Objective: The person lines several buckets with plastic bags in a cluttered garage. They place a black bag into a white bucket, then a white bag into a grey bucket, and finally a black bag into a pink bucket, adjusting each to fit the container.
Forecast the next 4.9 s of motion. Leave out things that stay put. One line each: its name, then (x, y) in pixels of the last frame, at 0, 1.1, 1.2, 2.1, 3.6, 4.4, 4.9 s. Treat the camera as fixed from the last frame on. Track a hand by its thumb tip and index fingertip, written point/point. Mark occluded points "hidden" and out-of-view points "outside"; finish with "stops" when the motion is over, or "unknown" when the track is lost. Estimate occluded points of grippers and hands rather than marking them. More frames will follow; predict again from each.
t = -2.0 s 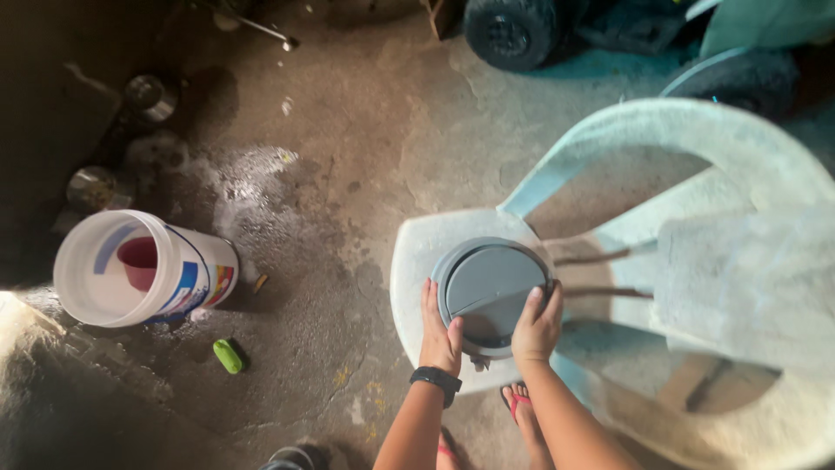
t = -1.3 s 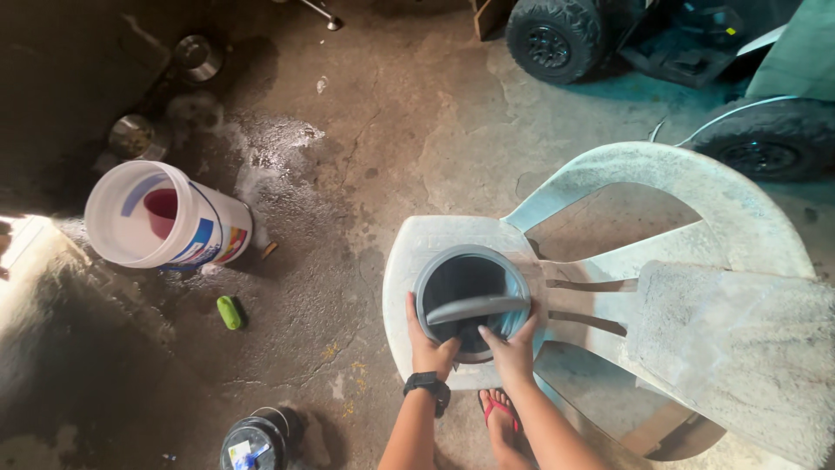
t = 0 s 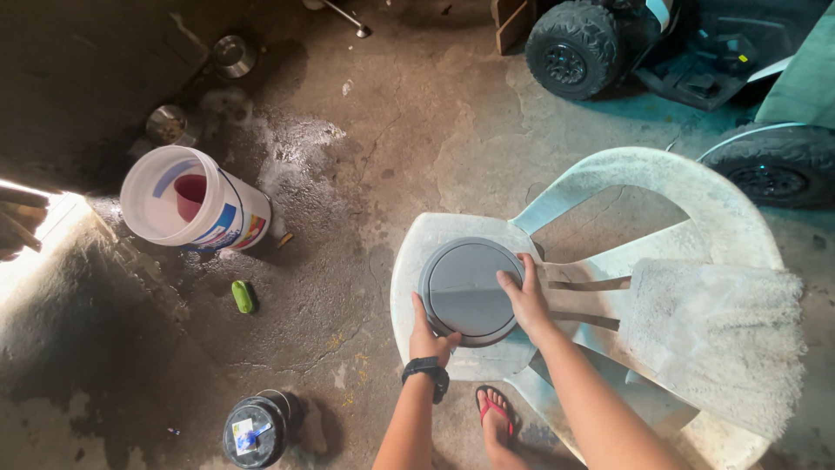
grey swing-lid bin: (471, 291) (461, 397) (441, 435) outside outside stops
pink bucket: hidden outside outside outside outside outside (420, 346)
black plastic bag: hidden outside outside outside outside outside (426, 335)
left hand: (459, 337)/(409, 293) outside/(420, 455) outside outside outside outside outside/(343, 467)
right hand: (498, 272)/(515, 251) (505, 418)/(503, 366) (490, 465)/(475, 406) outside outside outside (480, 441)/(481, 386)

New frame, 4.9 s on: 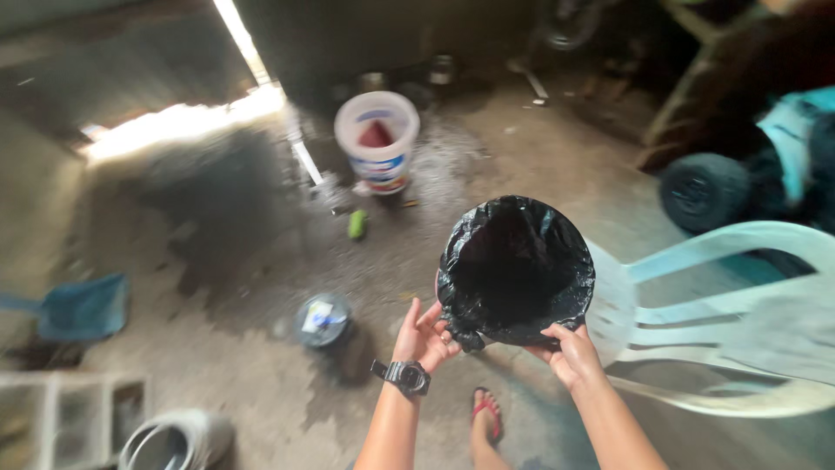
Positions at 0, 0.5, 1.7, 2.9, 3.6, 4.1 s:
pink bucket: (509, 274) (560, 257) hidden outside stops
black plastic bag: (515, 270) (582, 261) (512, 257) (484, 5) (462, 218) (632, 106)
left hand: (418, 299)/(446, 300) (517, 278)/(520, 283) (437, 197)/(434, 190) (364, 61)/(341, 27) (378, 222)/(349, 181) (472, 37)/(486, 42)
right hand: (546, 331)/(557, 303) (601, 319)/(615, 300) (621, 287)/(646, 266) (716, 38)/(775, 18) (596, 172)/(597, 162) outside

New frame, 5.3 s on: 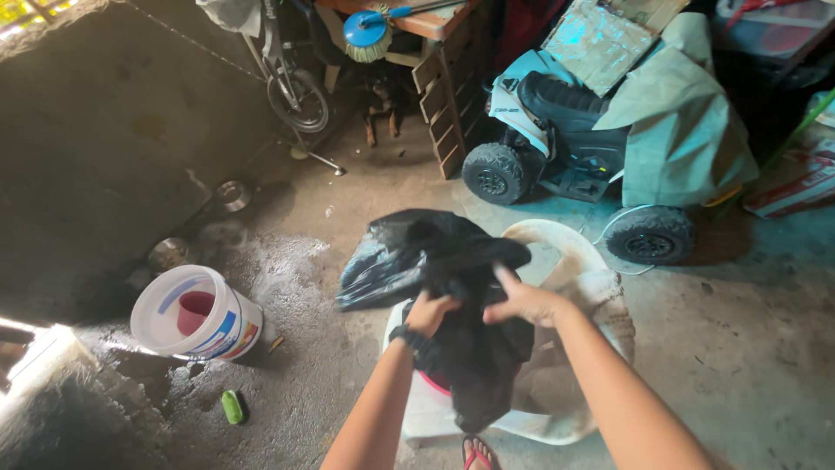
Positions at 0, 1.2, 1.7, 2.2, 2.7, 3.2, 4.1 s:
black plastic bag: (450, 294) (502, 286) (466, 345) (450, 353) (455, 377) (457, 375) (457, 353)
left hand: (459, 301)/(452, 283) (447, 349)/(454, 343) (435, 331)/(405, 307) (443, 412)/(445, 406) (438, 393)/(431, 378) (450, 432)/(445, 380) (371, 348)/(356, 348)
right hand: (483, 318)/(498, 259) (538, 292)/(546, 276) (463, 362)/(457, 341) (469, 365)/(475, 361) (457, 410)/(445, 385) (448, 386)/(448, 369) (476, 327)/(474, 308)

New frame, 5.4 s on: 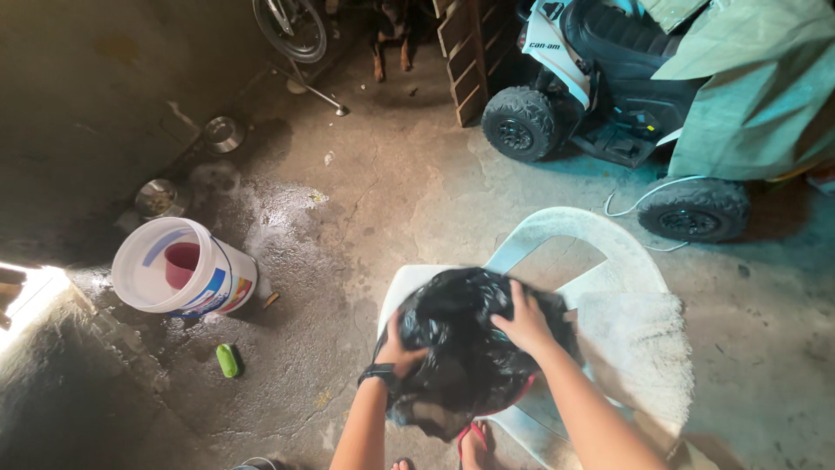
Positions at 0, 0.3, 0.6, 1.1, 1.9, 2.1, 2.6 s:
black plastic bag: (467, 346) (456, 354) (442, 345) (422, 369) (436, 393) (442, 384) (454, 372)
left hand: (432, 350)/(396, 304) (416, 375)/(400, 359) (408, 352)/(350, 327) (324, 423)/(308, 374) (363, 393)/(347, 369) (411, 424)/(408, 384) (414, 455)/(401, 403)
right hand: (491, 315)/(511, 276) (499, 346)/(532, 320) (480, 379)/(509, 346) (507, 451)/(492, 409) (460, 390)/(463, 367) (444, 394)/(438, 363) (417, 365)/(419, 340)

